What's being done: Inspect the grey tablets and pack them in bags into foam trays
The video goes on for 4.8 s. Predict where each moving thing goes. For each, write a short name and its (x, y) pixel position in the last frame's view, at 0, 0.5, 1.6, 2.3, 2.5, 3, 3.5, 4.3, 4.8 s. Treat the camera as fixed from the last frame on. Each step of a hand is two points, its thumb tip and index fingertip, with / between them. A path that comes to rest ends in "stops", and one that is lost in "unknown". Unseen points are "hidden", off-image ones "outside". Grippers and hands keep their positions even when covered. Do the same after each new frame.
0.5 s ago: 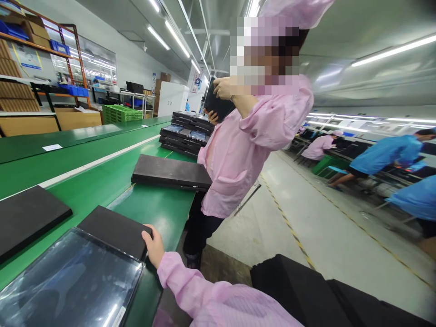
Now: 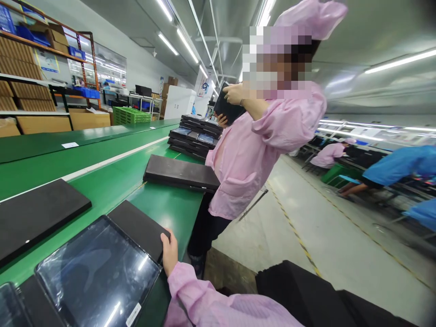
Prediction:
clear plastic film with label: (10, 307) (10, 307) (10, 307) outside outside outside outside outside outside
black foam tray: (75, 282) outside stops
right hand: (162, 232)/(159, 231) (124, 213)/(125, 208) outside (71, 304)/(61, 302) (33, 326)/(28, 318) outside outside (105, 262)/(106, 240) (136, 253)/(131, 246)

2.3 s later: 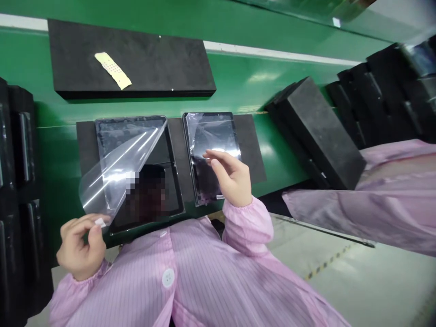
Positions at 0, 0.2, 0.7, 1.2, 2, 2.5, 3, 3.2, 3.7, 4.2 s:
clear plastic film with label: (125, 172) (119, 174) (130, 174) (207, 214) (139, 175) (130, 178) stops
clear plastic film with label: (213, 153) (213, 153) (213, 153) (213, 153) (213, 153) (213, 153) (220, 155) (212, 150) (216, 157) (233, 211)
right hand: (211, 160)/(203, 152) (196, 153)/(187, 144) (149, 158)/(138, 148) (215, 196)/(220, 195) (230, 153)/(234, 136) (241, 166)/(237, 157) (267, 167)/(258, 157) (270, 164)/(259, 157) (249, 143)/(237, 144) (265, 223)/(268, 234)

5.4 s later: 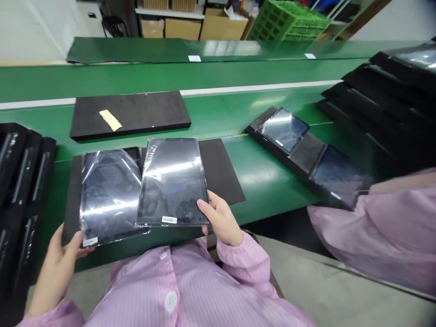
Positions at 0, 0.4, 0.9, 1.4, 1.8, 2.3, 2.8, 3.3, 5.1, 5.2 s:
grey tablet: hidden (114, 219) (123, 206) (125, 207) (125, 197) (116, 155) (94, 186) (114, 186) (125, 187) (125, 167)
grey tablet: (172, 182) (107, 245) (128, 201) (134, 202) (131, 191) (116, 136) (113, 176) (131, 183) (137, 179) (138, 161)
clear plastic film with label: (172, 182) (104, 248) (126, 202) (134, 202) (128, 193) (130, 191) (132, 187) (137, 182) hidden hidden
right hand: (192, 202)/(191, 199) (138, 244)/(144, 238) (147, 205)/(161, 215) (152, 205)/(168, 218) (128, 170)/(137, 173) (123, 179)/(135, 174) (47, 304)/(72, 185) (122, 181)/(100, 168) (124, 248)/(115, 185) (126, 243)/(118, 200)

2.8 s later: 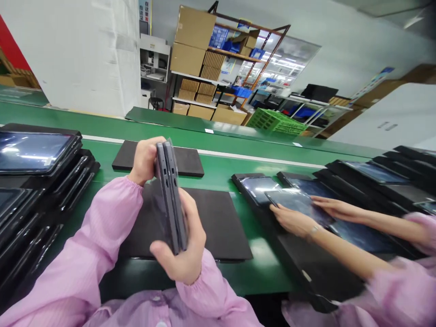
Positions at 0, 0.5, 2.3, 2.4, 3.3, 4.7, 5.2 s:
grey tablet: (166, 198) (169, 200) (171, 205) (166, 194) (168, 179) (181, 199) (175, 192)
grey tablet: (176, 195) (173, 205) (178, 204) (173, 192) (173, 181) (194, 200) (182, 195)
clear plastic film with label: (167, 209) (183, 201) hidden hidden hidden hidden hidden
right hand: (158, 246)/(177, 192) (179, 200)/(178, 189) (166, 251)/(182, 200) (162, 251)/(177, 210) (173, 204)/(175, 191) (176, 227)/(183, 211) (162, 232)/(175, 213)

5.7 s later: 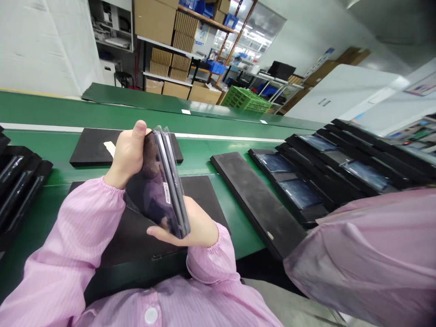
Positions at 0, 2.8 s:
grey tablet: (160, 184) (122, 221)
grey tablet: (176, 182) (133, 219)
left hand: (143, 119)/(141, 153) (132, 195)/(139, 129)
right hand: (147, 232)/(159, 216) (131, 197)/(137, 138)

